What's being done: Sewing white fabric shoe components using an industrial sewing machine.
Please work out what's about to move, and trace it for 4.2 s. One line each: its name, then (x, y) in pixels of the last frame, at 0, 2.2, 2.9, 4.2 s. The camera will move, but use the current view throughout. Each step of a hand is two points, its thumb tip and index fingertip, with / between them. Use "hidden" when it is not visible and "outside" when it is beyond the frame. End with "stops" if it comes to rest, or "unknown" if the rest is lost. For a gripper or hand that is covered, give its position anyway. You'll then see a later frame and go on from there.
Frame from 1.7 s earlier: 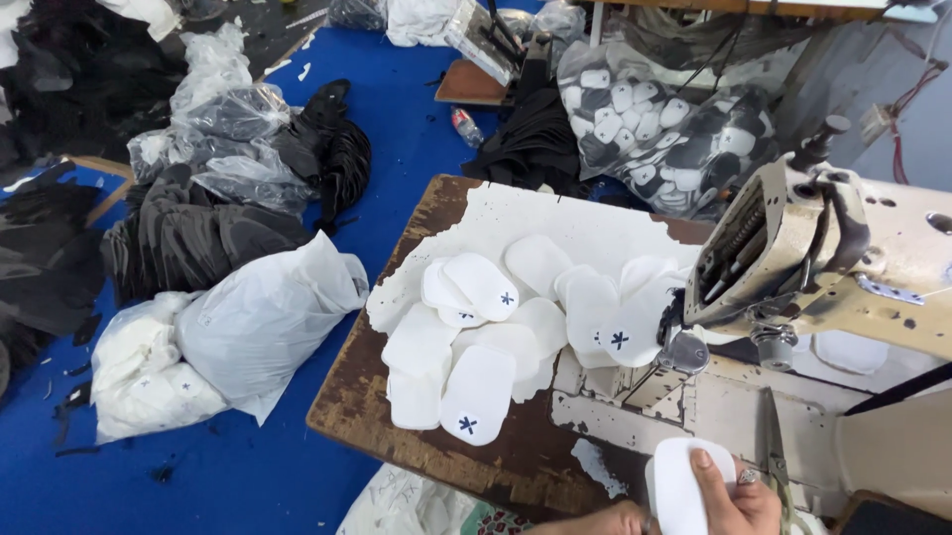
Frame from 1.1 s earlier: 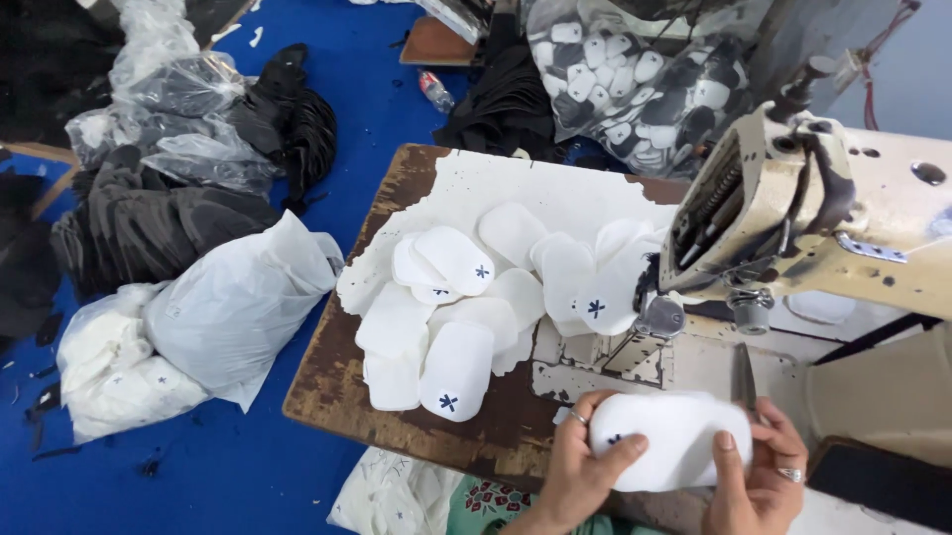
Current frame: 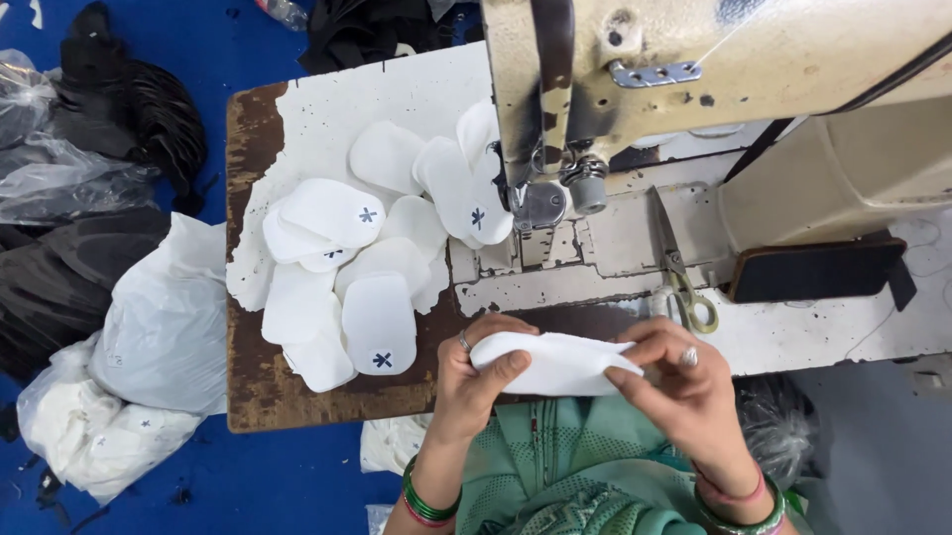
white fabric shoe piece with blue star: (553, 364) (485, 233) (476, 206) (459, 235)
left hand: (527, 357)/(531, 337) (504, 275)/(490, 233) (498, 239)/(481, 193) (451, 254)/(400, 207)
right hand: (613, 381)/(620, 377) (910, 252)/(896, 228) (520, 257)/(513, 266) (534, 254)/(520, 270)

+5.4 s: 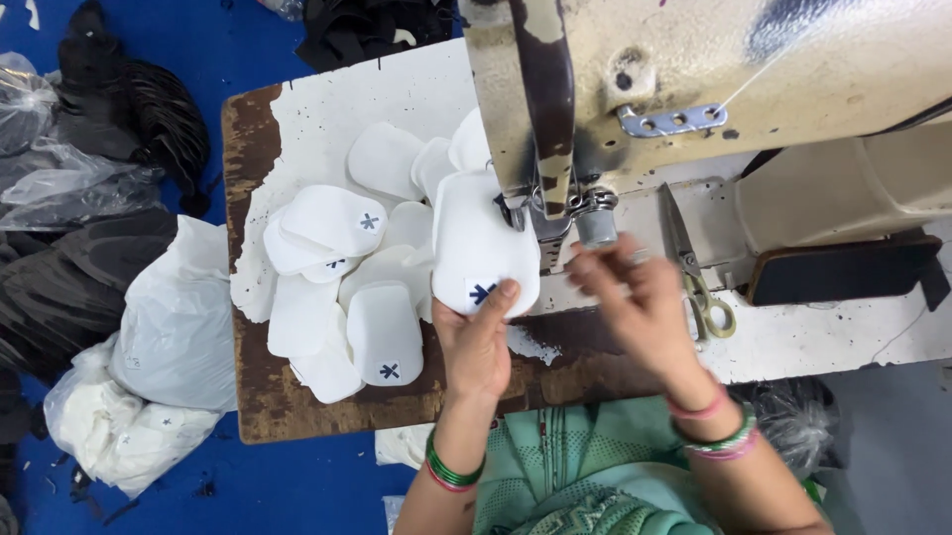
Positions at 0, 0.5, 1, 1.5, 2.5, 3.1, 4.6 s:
white fabric shoe piece with blue star: (485, 245) (473, 198) (473, 185) stops
white fabric shoe piece with blue star: (385, 159) (385, 159) (376, 165) (328, 150) (571, 371) (568, 401) (513, 265)
left hand: (510, 285)/(481, 254) (499, 239)/(469, 196) (350, 148)/(336, 132) (330, 175)/(325, 155) (535, 368)/(535, 332) (529, 370)/(533, 339) (497, 236)/(456, 189)

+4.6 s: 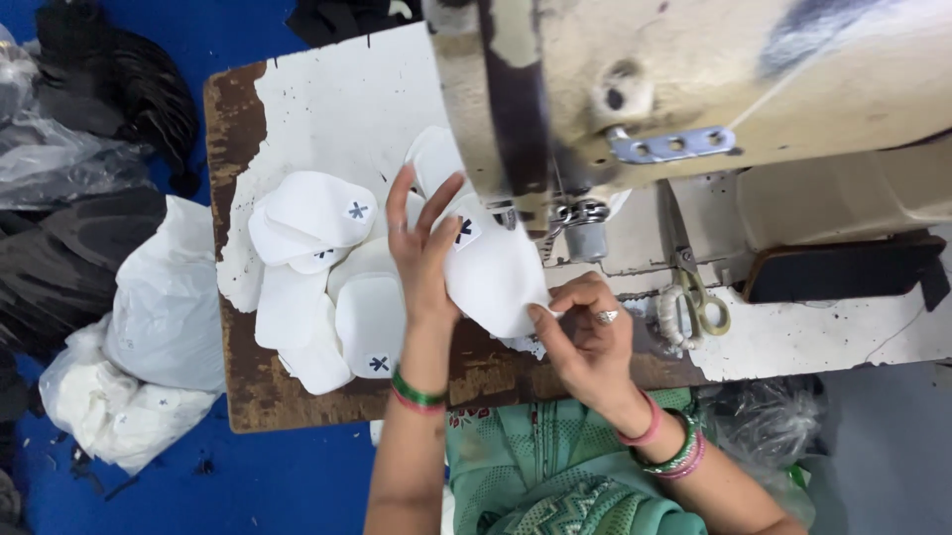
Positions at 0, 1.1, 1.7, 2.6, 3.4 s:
white fabric shoe piece with blue star: (492, 270) (481, 227) (472, 205) (454, 258) (461, 257)
left hand: (478, 235)/(435, 183) (505, 284)/(482, 224) (506, 251)/(478, 187) (446, 282)/(358, 235) (457, 283)/(401, 227)
right hand: (537, 315)/(557, 310) (658, 291)/(657, 260) (532, 264)/(523, 265) (536, 273)/(531, 293) (525, 266)/(516, 267)

